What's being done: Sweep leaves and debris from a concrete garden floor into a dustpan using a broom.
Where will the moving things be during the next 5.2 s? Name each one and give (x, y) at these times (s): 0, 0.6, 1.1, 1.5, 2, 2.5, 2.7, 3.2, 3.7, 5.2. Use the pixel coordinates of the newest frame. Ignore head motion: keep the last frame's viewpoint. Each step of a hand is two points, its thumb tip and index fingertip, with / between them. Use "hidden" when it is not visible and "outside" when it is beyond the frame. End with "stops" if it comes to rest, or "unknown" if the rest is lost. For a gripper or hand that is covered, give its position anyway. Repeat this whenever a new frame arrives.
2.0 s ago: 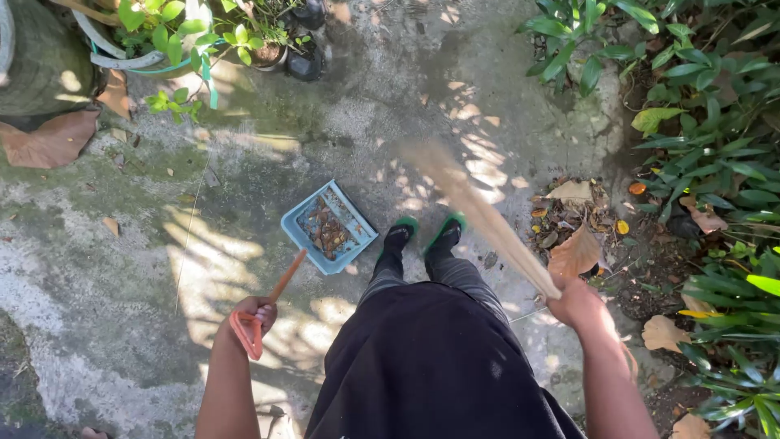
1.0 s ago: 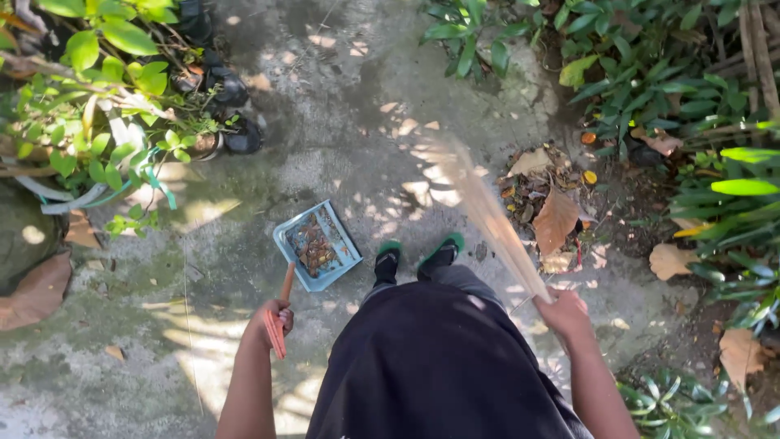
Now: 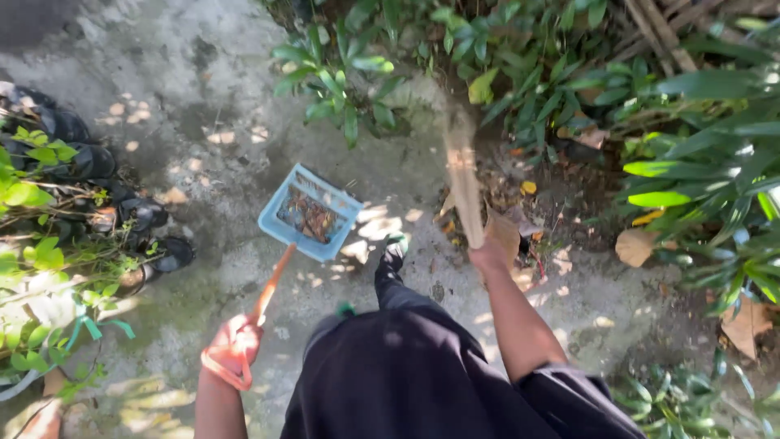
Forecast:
blue dustpan with long orange handle: (306, 219) (308, 196) (303, 193) (288, 192) (266, 185) (233, 207) (231, 201) (235, 202) (225, 226) (207, 223)
tan stick broom: (467, 195) (487, 190) (464, 198) (453, 219) (458, 182) (390, 232) (418, 221) (375, 242) (406, 239) (403, 226)
left hand: (249, 314)/(246, 324) (261, 257)/(257, 262) (247, 256)/(253, 262) (230, 263)/(230, 272) (194, 260)/(207, 256) (191, 259)/(198, 256) (198, 257)/(200, 262) (179, 263)/(180, 276) (178, 267)/(176, 276) (185, 285)/(188, 302)
right hand: (469, 250)/(480, 248) (490, 246)/(495, 249) (478, 257)/(485, 260) (472, 265)/(477, 264) (466, 244)/(470, 239) (414, 289)/(413, 290) (424, 276)/(422, 283) (393, 302)/(406, 295) (397, 282)/(403, 280) (418, 269)/(423, 262)

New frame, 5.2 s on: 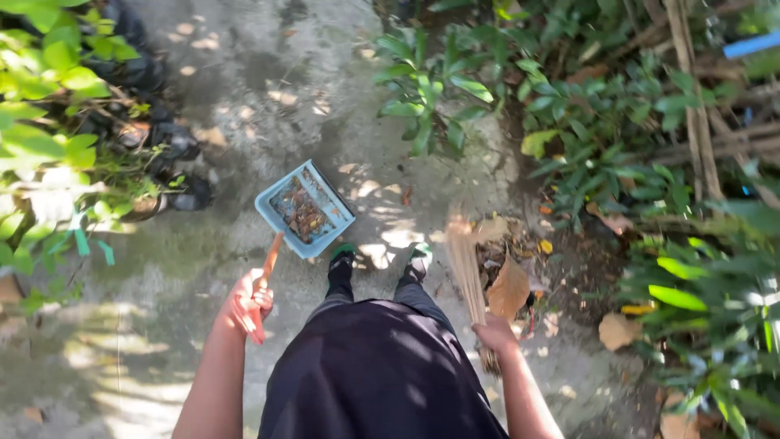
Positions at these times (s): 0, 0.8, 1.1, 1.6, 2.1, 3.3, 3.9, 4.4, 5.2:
blue dustpan with long orange handle: (301, 216) (323, 234) (346, 237) (360, 233) (357, 238) (345, 236) (359, 251) (355, 241) (354, 238)
tan stick broom: (469, 278) (473, 208) (504, 215) (472, 244) (478, 205) (447, 222) (461, 201) (491, 220) (479, 236)
left hand: (262, 268)/(260, 285) (309, 296)/(318, 310) (329, 282)/(334, 301) (340, 263)/(344, 255) (342, 265)/(344, 255) (346, 278)/(345, 280) (355, 301)/(353, 305) (350, 297)/(346, 302) (353, 283)/(352, 284)
right hand: (475, 324)/(477, 317) (519, 259)/(514, 240) (555, 280)/(551, 255) (531, 304)/(527, 281) (546, 269)/(539, 240) (536, 254)/(519, 229) (517, 257)/(511, 232) (556, 286)/(558, 267) (553, 299)/(550, 279)

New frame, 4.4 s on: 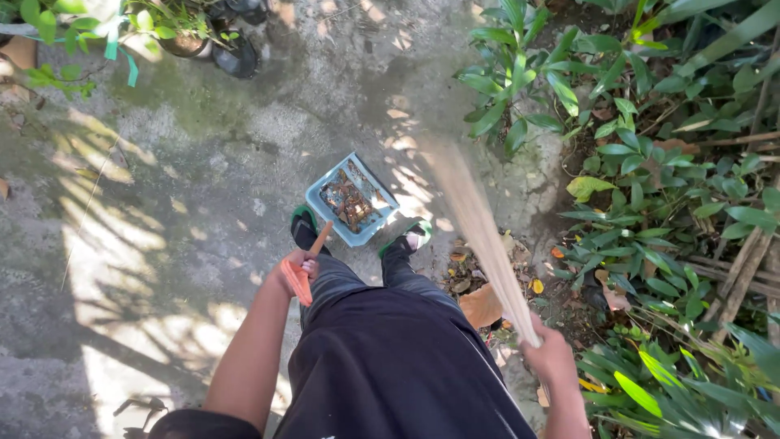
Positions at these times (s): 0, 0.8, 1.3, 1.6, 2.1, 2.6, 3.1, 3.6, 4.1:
blue dustpan with long orange handle: (349, 204) (348, 200) (353, 201) (356, 206) (354, 197) (337, 205) (332, 197) (321, 187) (299, 191)
tan stick broom: (490, 248) (471, 258) (452, 267) (473, 240) (449, 257) (452, 280) (422, 267) (381, 284) (377, 274)
left hand: (317, 255)/(311, 258) (327, 243)/(325, 244) (325, 244)/(320, 248) (325, 239)/(325, 242) (319, 230)/(316, 233) (309, 241)/(304, 244) (297, 232)/(294, 234) (298, 216)/(293, 214) (257, 222)/(259, 221)
right hand: (521, 342)/(531, 324) (512, 353)/(518, 332) (507, 353)/(513, 332) (509, 321)/(515, 297) (497, 349)/(505, 323) (458, 353)/(470, 330) (416, 362)/(436, 342) (389, 399)/(411, 375) (389, 351)/(401, 326)

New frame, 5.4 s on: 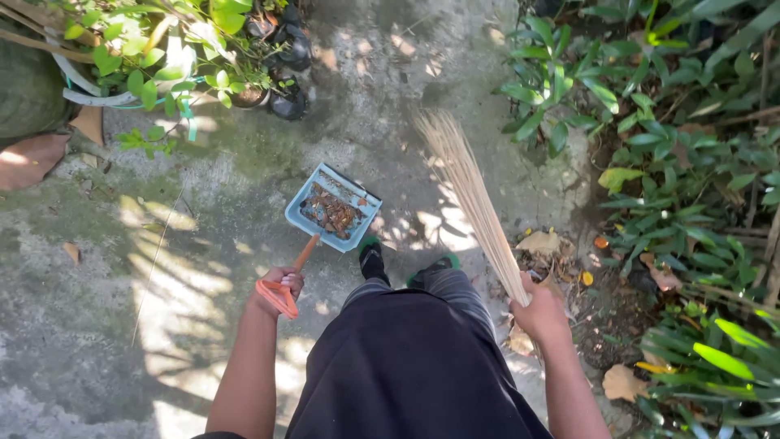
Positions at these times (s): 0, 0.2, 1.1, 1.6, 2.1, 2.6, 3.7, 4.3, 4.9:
blue dustpan with long orange handle: (330, 213) (319, 209) (328, 195) (323, 185) (378, 149) (605, 147) (668, 310) (707, 332) (668, 181)
tan stick broom: (483, 216) (482, 184) (452, 190) (439, 194) (491, 236) (490, 268) (489, 261) (468, 263) (499, 249)
left hand: (297, 266)/(297, 272) (293, 264)/(293, 269) (310, 249)/(307, 254) (303, 236)/(303, 245) (331, 231)/(324, 229) (466, 222)/(467, 217) (517, 291)/(526, 283) (531, 285)/(555, 277) (471, 219)/(481, 198)
right hand: (510, 304)/(522, 277) (518, 269)/(526, 244) (536, 253)/(532, 227) (500, 251)/(498, 229) (491, 318)/(492, 335) (482, 330)/(489, 345) (486, 327)/(491, 339) (471, 321)/(474, 333) (494, 321)/(508, 336)

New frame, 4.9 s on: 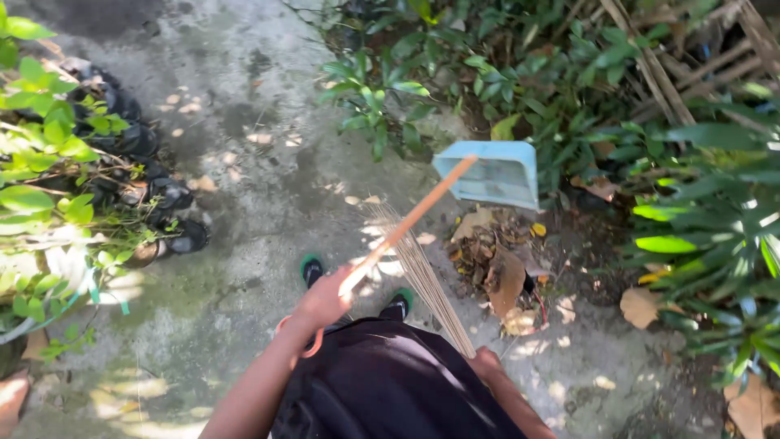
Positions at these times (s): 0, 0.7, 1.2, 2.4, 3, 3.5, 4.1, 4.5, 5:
blue dustpan with long orange handle: (485, 174) (176, 86) (152, 111) (172, 84) (198, 124) (194, 124) (197, 124) (203, 116) (205, 113)
tan stick broom: (425, 283) (354, 164) (382, 74) (453, 52) (459, 68) (446, 67) (430, 76) (442, 80) (448, 65)
left hand: (352, 290)/(353, 267) (183, 242)/(168, 234) (180, 250)/(169, 247) (190, 209)/(181, 206) (209, 224)/(200, 224) (213, 224)/(205, 225) (215, 221)/(207, 221) (216, 216)/(208, 216) (218, 212)/(208, 213)
right hand: (453, 353)/(477, 358) (403, 219)/(417, 219) (388, 113)/(392, 119) (505, 76)/(508, 72) (494, 107)/(497, 104) (488, 100)/(491, 94) (469, 113)/(471, 111) (486, 116)/(484, 111) (490, 106)/(491, 108)

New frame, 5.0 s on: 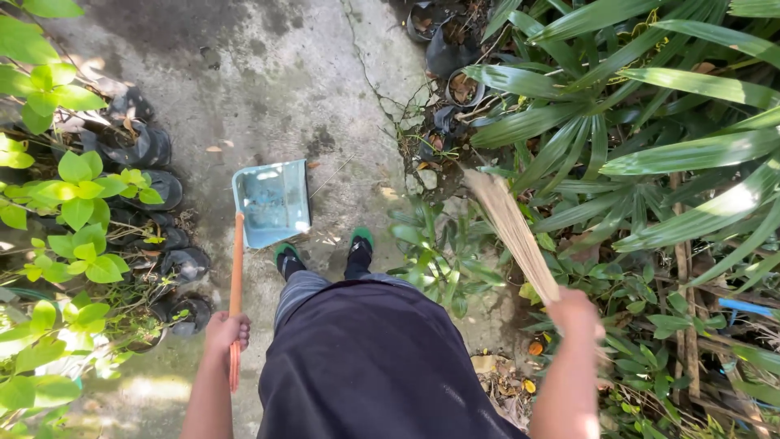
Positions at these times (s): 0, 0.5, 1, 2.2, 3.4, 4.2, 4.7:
blue dustpan with long orange handle: (267, 207) (262, 204) (261, 218) (264, 233) (268, 240) (275, 235) (269, 234)
tan stick broom: (520, 241) (479, 234) (454, 226) (442, 224) (469, 207) (450, 187) (457, 186)
left hand: (247, 319)/(236, 314) (250, 321)/(240, 316) (258, 330)/(247, 325) (275, 348)/(265, 347) (285, 342)/(284, 345) (290, 337)/(289, 340) (285, 336)/(282, 338)
right hand: (553, 305)/(551, 301) (531, 309)/(534, 292) (490, 279)/(490, 271) (498, 291)/(498, 278) (492, 265)/(497, 256) (480, 262)/(480, 254) (477, 262)/(484, 256)

